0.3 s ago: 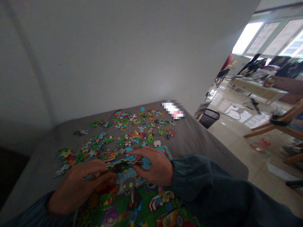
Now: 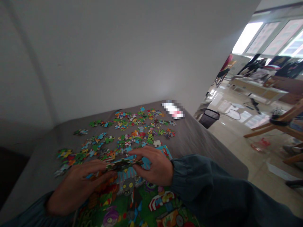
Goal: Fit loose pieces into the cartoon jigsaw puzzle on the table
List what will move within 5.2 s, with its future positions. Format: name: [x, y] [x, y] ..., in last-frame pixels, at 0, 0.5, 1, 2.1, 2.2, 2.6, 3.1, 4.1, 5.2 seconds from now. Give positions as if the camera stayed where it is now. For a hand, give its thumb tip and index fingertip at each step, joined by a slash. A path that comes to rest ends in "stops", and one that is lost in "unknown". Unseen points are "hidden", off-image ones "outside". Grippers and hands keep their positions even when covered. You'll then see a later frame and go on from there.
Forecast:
joined section of jigsaw pieces: [121, 164] [121, 163] [121, 163] [121, 163] [121, 164] [122, 165] [122, 166] [123, 171] [124, 174]
left hand: [116, 172]/[114, 174] [115, 170]/[114, 174] [115, 170]/[116, 170] [115, 171]/[116, 171] [115, 170]/[115, 171] [115, 171]/[116, 172] [117, 172]/[116, 172] [119, 174]/[120, 178] [120, 179]/[122, 183]
right hand: [135, 165]/[127, 154] [134, 164]/[127, 154] [135, 164]/[126, 157] [133, 167]/[126, 159] [133, 167]/[125, 160] [133, 168]/[125, 160] [132, 170]/[125, 162] [128, 179]/[122, 166] [131, 178]/[124, 166]

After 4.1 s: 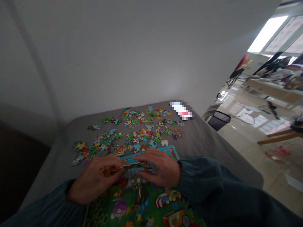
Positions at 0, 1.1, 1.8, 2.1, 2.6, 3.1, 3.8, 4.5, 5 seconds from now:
left hand: [128, 168]/[129, 172] [129, 173]/[131, 177] [131, 174]/[133, 177] [132, 173]/[134, 174] [131, 168]/[134, 169] [131, 169]/[134, 169] [130, 169]/[132, 169] [132, 170]/[132, 168] [127, 171]/[132, 165]
right hand: [137, 174]/[132, 160] [139, 173]/[133, 161] [141, 171]/[133, 161] [141, 169]/[133, 159] stops

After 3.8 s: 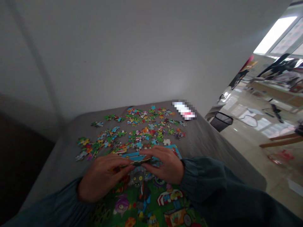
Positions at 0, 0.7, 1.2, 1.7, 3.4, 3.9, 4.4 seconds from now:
joined section of jigsaw pieces: [137, 163] [137, 162] [137, 163] [141, 190] outside outside outside
left hand: [133, 166]/[135, 166] [135, 167]/[135, 165] [130, 168]/[135, 162] [113, 141]/[123, 147] [121, 148]/[127, 150] [123, 148]/[127, 152] unknown
right hand: [143, 165]/[139, 154] [143, 164]/[139, 155] [144, 164]/[139, 154] [149, 193]/[139, 183] outside/[143, 216] outside/[140, 224] outside

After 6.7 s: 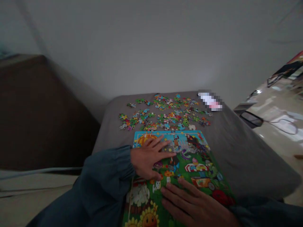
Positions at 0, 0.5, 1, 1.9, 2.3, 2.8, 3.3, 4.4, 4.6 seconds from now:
left hand: [163, 186]/[175, 155] [167, 189]/[174, 154] [161, 187]/[174, 155] [159, 195]/[173, 152] [164, 181]/[173, 148] [161, 178]/[172, 144] [161, 180]/[172, 144] unknown
right hand: [175, 220]/[161, 204] [173, 214]/[161, 204] unknown

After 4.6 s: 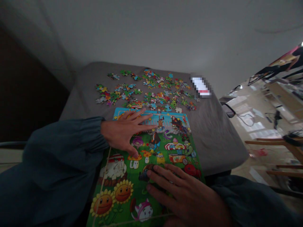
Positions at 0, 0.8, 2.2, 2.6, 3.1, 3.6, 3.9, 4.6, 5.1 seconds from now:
right hand: outside/[146, 189] outside/[145, 189] [164, 217]/[150, 185] [165, 213]/[151, 184] [165, 215]/[150, 184] [165, 213]/[151, 182] [165, 212]/[152, 182] [164, 214]/[151, 182] [163, 214]/[151, 182]

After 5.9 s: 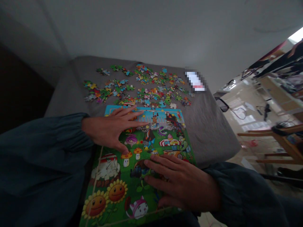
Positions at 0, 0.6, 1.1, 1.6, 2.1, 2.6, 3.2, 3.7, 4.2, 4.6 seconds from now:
red-and-white striped jigsaw cluster: [127, 101] [127, 101] [127, 101] [125, 101] [126, 98] [123, 98] [124, 94] [124, 83] stops
right hand: [158, 212]/[145, 180] [173, 103]/[164, 88] [163, 99]/[159, 92] [162, 100]/[158, 95] [162, 100]/[158, 95] [162, 99]/[158, 94] [161, 98]/[157, 93] [162, 99]/[157, 93] [161, 97]/[157, 92] [154, 94]/[152, 89]

